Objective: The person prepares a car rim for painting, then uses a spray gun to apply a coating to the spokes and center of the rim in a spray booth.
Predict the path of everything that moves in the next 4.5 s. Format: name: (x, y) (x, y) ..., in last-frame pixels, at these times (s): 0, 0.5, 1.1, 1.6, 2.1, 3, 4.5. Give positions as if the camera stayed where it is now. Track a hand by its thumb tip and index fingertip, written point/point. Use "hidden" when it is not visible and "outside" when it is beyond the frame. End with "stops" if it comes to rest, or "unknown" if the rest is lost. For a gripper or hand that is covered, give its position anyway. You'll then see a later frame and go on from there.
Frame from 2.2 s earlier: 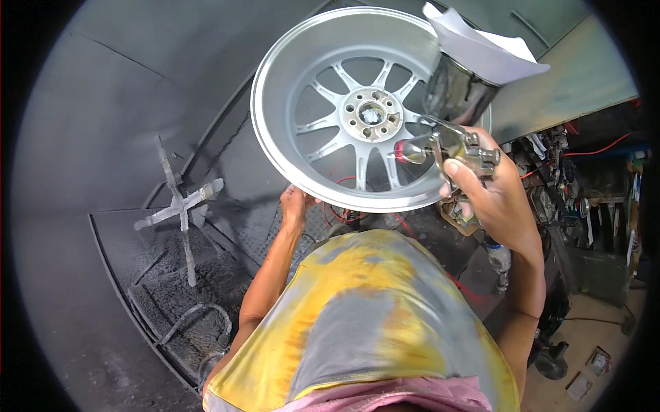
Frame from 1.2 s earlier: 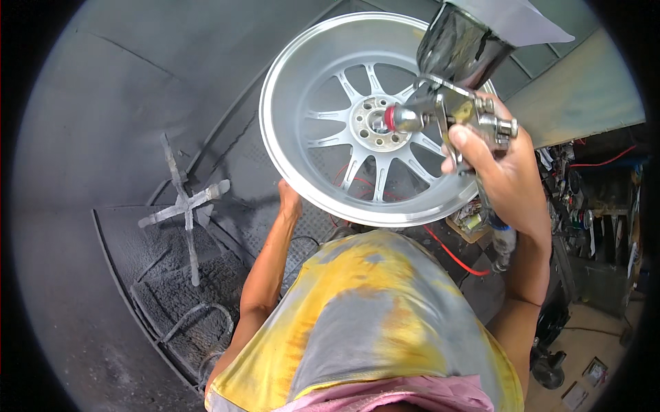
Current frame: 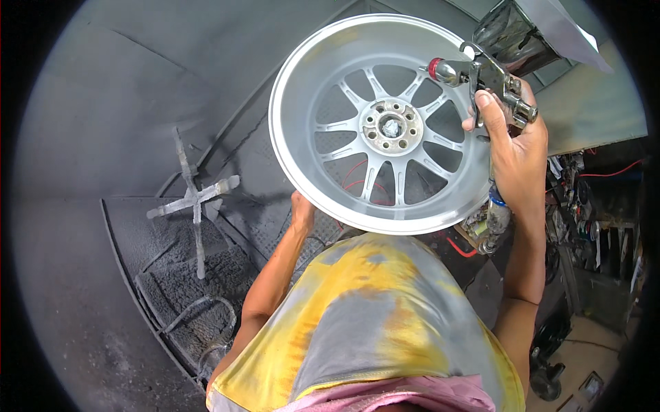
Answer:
metal spray gun with paper-topped cup: (490, 72) (448, 115) (442, 131) (464, 100) (485, 83) (463, 118) (483, 91)
left hand: (312, 181)/(319, 179) (322, 195)/(330, 193) (320, 190)/(327, 191) (307, 177)/(311, 175) (320, 189)/(326, 188) (312, 182)/(319, 180) (302, 153)/(308, 152)
right hand: (479, 96)/(477, 85) (450, 144)/(445, 124) (441, 153)/(438, 136) (458, 122)/(455, 108) (474, 113)/(471, 97) (457, 142)/(453, 128) (476, 117)/(479, 99)

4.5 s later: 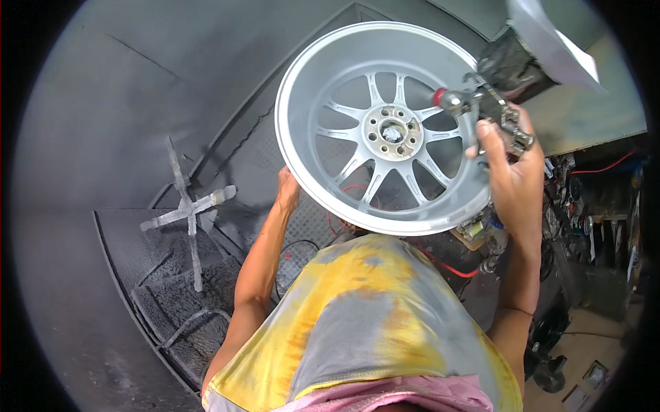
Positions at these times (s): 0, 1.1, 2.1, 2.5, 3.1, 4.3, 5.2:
silver alloy car rim: (391, 131) (391, 122) (380, 115) (382, 112) (381, 116) (345, 112) (307, 129)
metal spray gun with paper-topped cup: (489, 101) (477, 17) (605, 235) (584, 267) (523, 286) (471, 292) (444, 300)
left hand: (300, 161)/(306, 160) (341, 206)/(344, 204) (370, 216)/(373, 213) (417, 211)/(419, 208) (385, 216)/(390, 212) (251, 78)/(242, 98) (223, 90)/(208, 105)
right hand: (483, 125)/(484, 108) (451, 4)/(449, 10) (603, 246)/(597, 243) (570, 289)/(558, 275) (511, 302)/(517, 285) (457, 306)/(468, 293) (430, 316)/(445, 300)

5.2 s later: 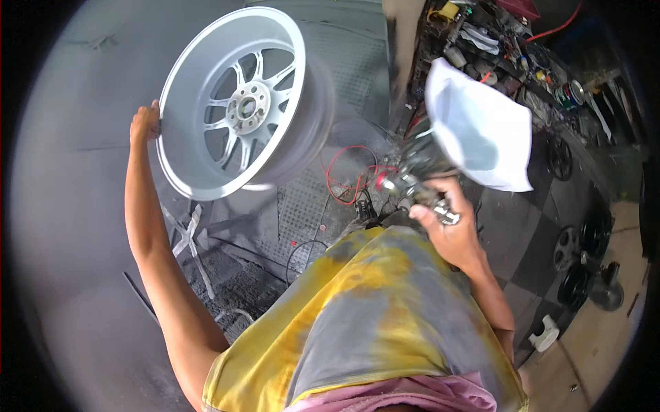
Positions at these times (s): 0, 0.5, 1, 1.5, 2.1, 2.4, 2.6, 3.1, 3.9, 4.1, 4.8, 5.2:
metal spray gun with paper-topped cup: (420, 183) (379, 160) (384, 157) (394, 159) (372, 185) (461, 138) (473, 134) (223, 351) (238, 395) (240, 395) (232, 395) (232, 395)
left hand: (156, 100)/(151, 119) (224, 3)/(213, 14) (207, 10)/(202, 26) (166, 76)/(162, 100) (190, 41)/(176, 56) (157, 79)/(150, 83) (238, 201)/(235, 191) (320, 316)/(312, 309) (257, 385)/(269, 381) (260, 388)/(272, 383) (260, 363)/(264, 360) (335, 204)/(374, 202)
right hand: (410, 210)/(424, 185) (380, 191)/(396, 173) (388, 190)/(403, 171) (400, 188)/(415, 174) (398, 212)/(407, 196) (457, 159)/(463, 145) (474, 151)/(475, 134) (247, 348)/(224, 313) (421, 303)/(426, 295) (425, 302)/(430, 295) (413, 265)/(411, 261) (359, 83)/(367, 73)

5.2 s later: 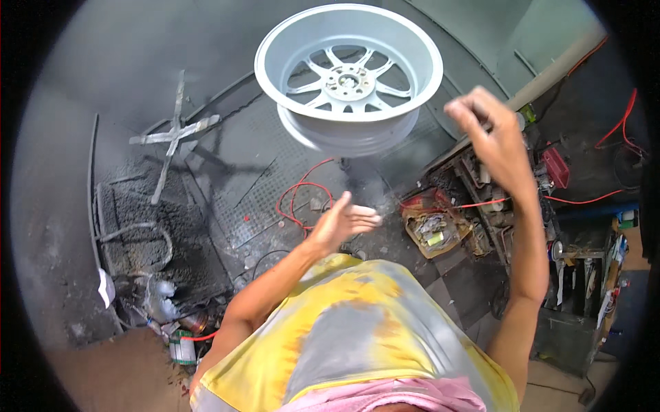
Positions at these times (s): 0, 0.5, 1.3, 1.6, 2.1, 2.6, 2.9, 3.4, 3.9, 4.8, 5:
silver alloy car rim: (349, 82) (344, 73) (351, 35) (408, 32) (361, 94) (358, 114) (356, 107) (353, 96) stops
metal spray gun with paper-topped cup: (126, 304) (126, 304) (126, 304) (126, 304) (126, 304) (126, 304) (126, 304) (126, 304) (126, 304) (125, 268) (139, 232)
left hand: (343, 193)/(371, 214) (405, 136)/(428, 150) (413, 164)/(429, 181) (385, 105)/(404, 120) (275, 158)/(289, 166) (275, 134)/(289, 141) (281, 108)/(295, 115) (274, 237)/(289, 245) (173, 302)/(174, 302) (147, 286)/(141, 287) (168, 255)/(160, 249)
right hand: (449, 112)/(454, 112) outside outside unknown

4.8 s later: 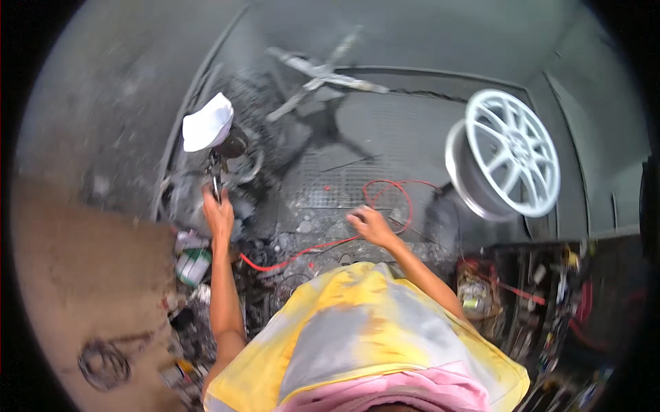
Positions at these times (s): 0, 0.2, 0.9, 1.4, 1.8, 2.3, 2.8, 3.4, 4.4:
metal spray gun with paper-topped cup: (218, 157) (290, 134) (582, 232) (570, 178) (566, 156) (578, 168) (564, 255) (521, 288) (537, 304)
left hand: (225, 191)/(215, 186) (289, 176)/(281, 165) (539, 266)/(550, 244) (510, 165)/(511, 163) (500, 145)/(503, 138) (519, 120)/(511, 104) (539, 205)/(542, 202) (525, 207)/(520, 202) (491, 191)/(486, 183)
right hand: (348, 219)/(350, 217) (350, 196)/(356, 177) (554, 233)/(562, 222) (539, 199)/(544, 188) (540, 185)/(545, 178) (546, 193)/(552, 189) (526, 261)/(533, 258) (493, 281)/(500, 279) (511, 297)/(518, 296)

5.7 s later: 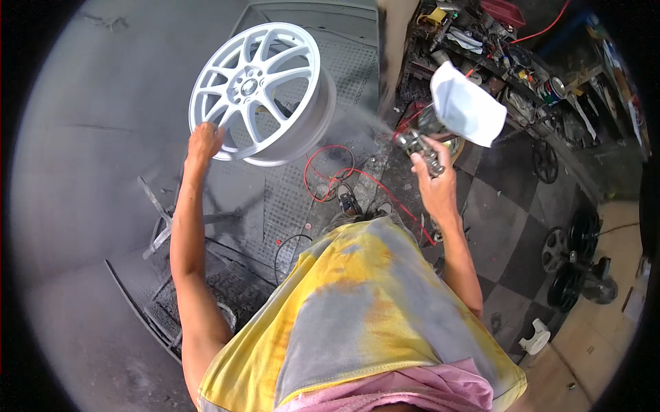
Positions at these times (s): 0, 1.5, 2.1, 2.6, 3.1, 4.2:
metal spray gun with paper-topped cup: (423, 140) (425, 125) (410, 133) (366, 170) (402, 148) (409, 145)
left hand: (223, 131)/(214, 136) (205, 110)/(205, 109) (210, 88)/(209, 87) (224, 66)/(224, 65) (242, 54)/(243, 52) (274, 43)/(276, 40)
right hand: (413, 158)/(420, 143) (417, 142)/(425, 127) (401, 152)/(409, 136) (366, 185)/(373, 167) (392, 167)/(401, 152) (396, 166)/(405, 150)

